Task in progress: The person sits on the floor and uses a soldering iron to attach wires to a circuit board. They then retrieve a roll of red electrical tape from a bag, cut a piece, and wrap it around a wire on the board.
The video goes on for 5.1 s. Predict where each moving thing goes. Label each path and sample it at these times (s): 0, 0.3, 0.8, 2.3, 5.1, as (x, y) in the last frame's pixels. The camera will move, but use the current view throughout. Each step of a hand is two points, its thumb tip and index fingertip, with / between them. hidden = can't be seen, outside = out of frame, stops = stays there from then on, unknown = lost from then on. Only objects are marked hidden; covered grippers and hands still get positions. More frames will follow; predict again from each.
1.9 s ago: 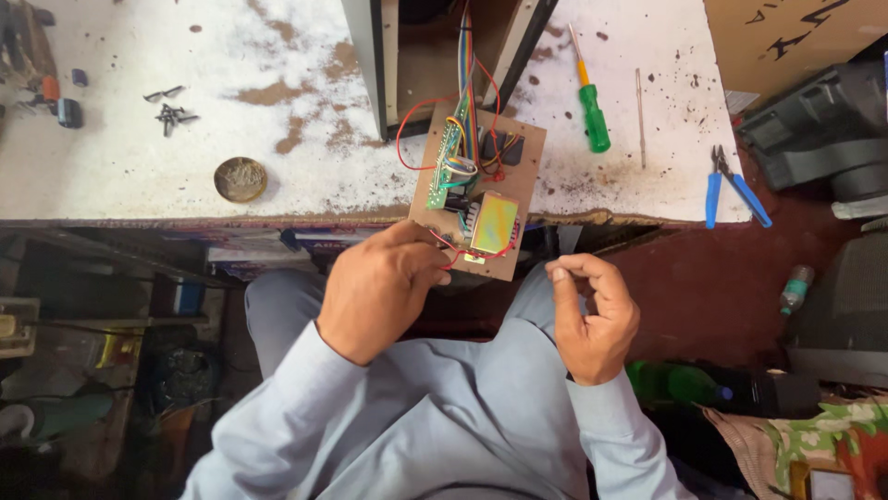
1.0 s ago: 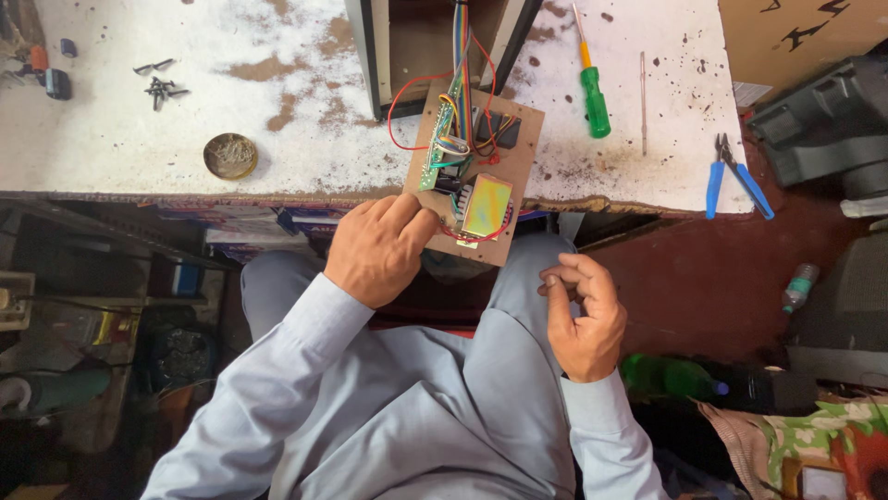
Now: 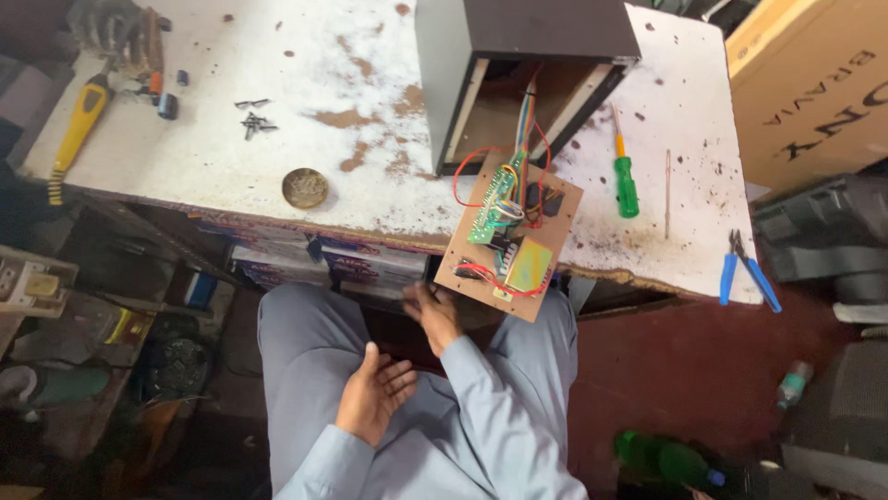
black power cord: hidden (375, 315) (352, 367) (417, 411) hidden
left hand: (368, 345)/(392, 356) (312, 274)/(322, 271) (306, 349)/(308, 341) (209, 413)/(233, 407) (31, 262)/(58, 250)
right hand: (417, 285)/(407, 290) (454, 303)/(439, 309) (404, 370)/(419, 334) (477, 403)/(466, 398) unknown

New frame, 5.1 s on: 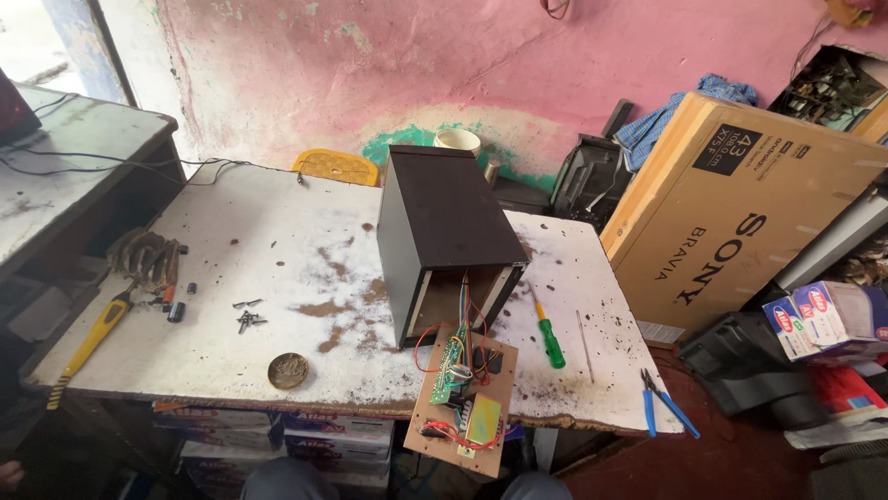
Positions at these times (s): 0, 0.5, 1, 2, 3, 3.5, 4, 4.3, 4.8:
wooden panel with circuit board: (462, 399) (462, 399) (462, 399) (477, 374) (461, 396) (462, 397) (462, 395) (462, 395) (458, 387)
left hand: (36, 439)/(59, 424) (60, 442)/(68, 435) (80, 450)/(73, 450) (423, 431)/(437, 422) (408, 450)/(413, 449) (407, 448)/(415, 442) (408, 445)/(415, 439) (411, 442)/(420, 428) (193, 440)/(201, 439)

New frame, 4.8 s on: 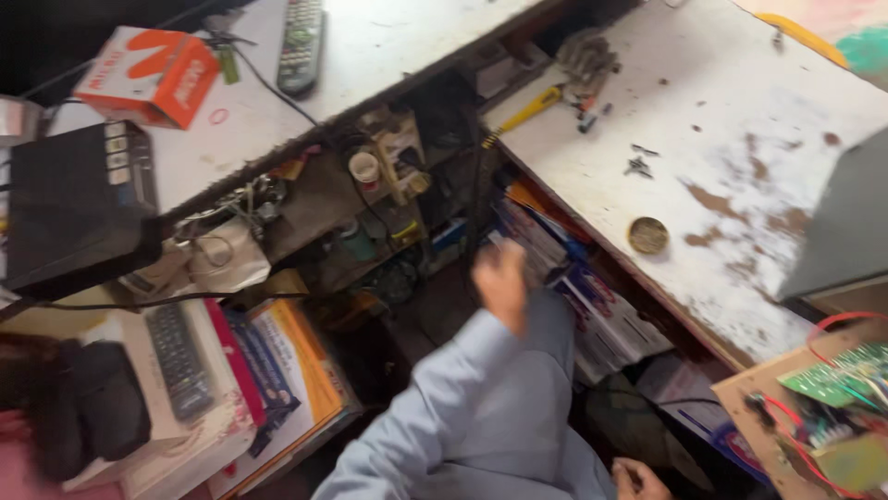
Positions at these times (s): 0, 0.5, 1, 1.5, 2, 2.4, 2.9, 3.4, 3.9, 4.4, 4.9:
wooden panel with circuit board: (826, 410) (826, 410) (826, 410) (811, 399) (774, 403) stops
thin metal rod: outside outside outside outside outside outside outside outside outside (595, 474) hidden
black power cord: hidden hidden hidden (443, 385) outside outside stops
left hand: (516, 241)/(518, 245) (452, 167)/(452, 167) (473, 312)/(471, 327) (529, 478)/(539, 468) outside outside (705, 487)/(719, 481) (653, 470)/(647, 471) (592, 354)/(584, 355) (632, 299)/(620, 301) (577, 363)/(561, 369)
right hand: (613, 453)/(614, 450) (588, 459)/(590, 454) outside (734, 473)/(796, 461) outside outside (858, 480)/(866, 490) outside (654, 490)/outside (580, 482)/(574, 492) (655, 427)/(660, 423)

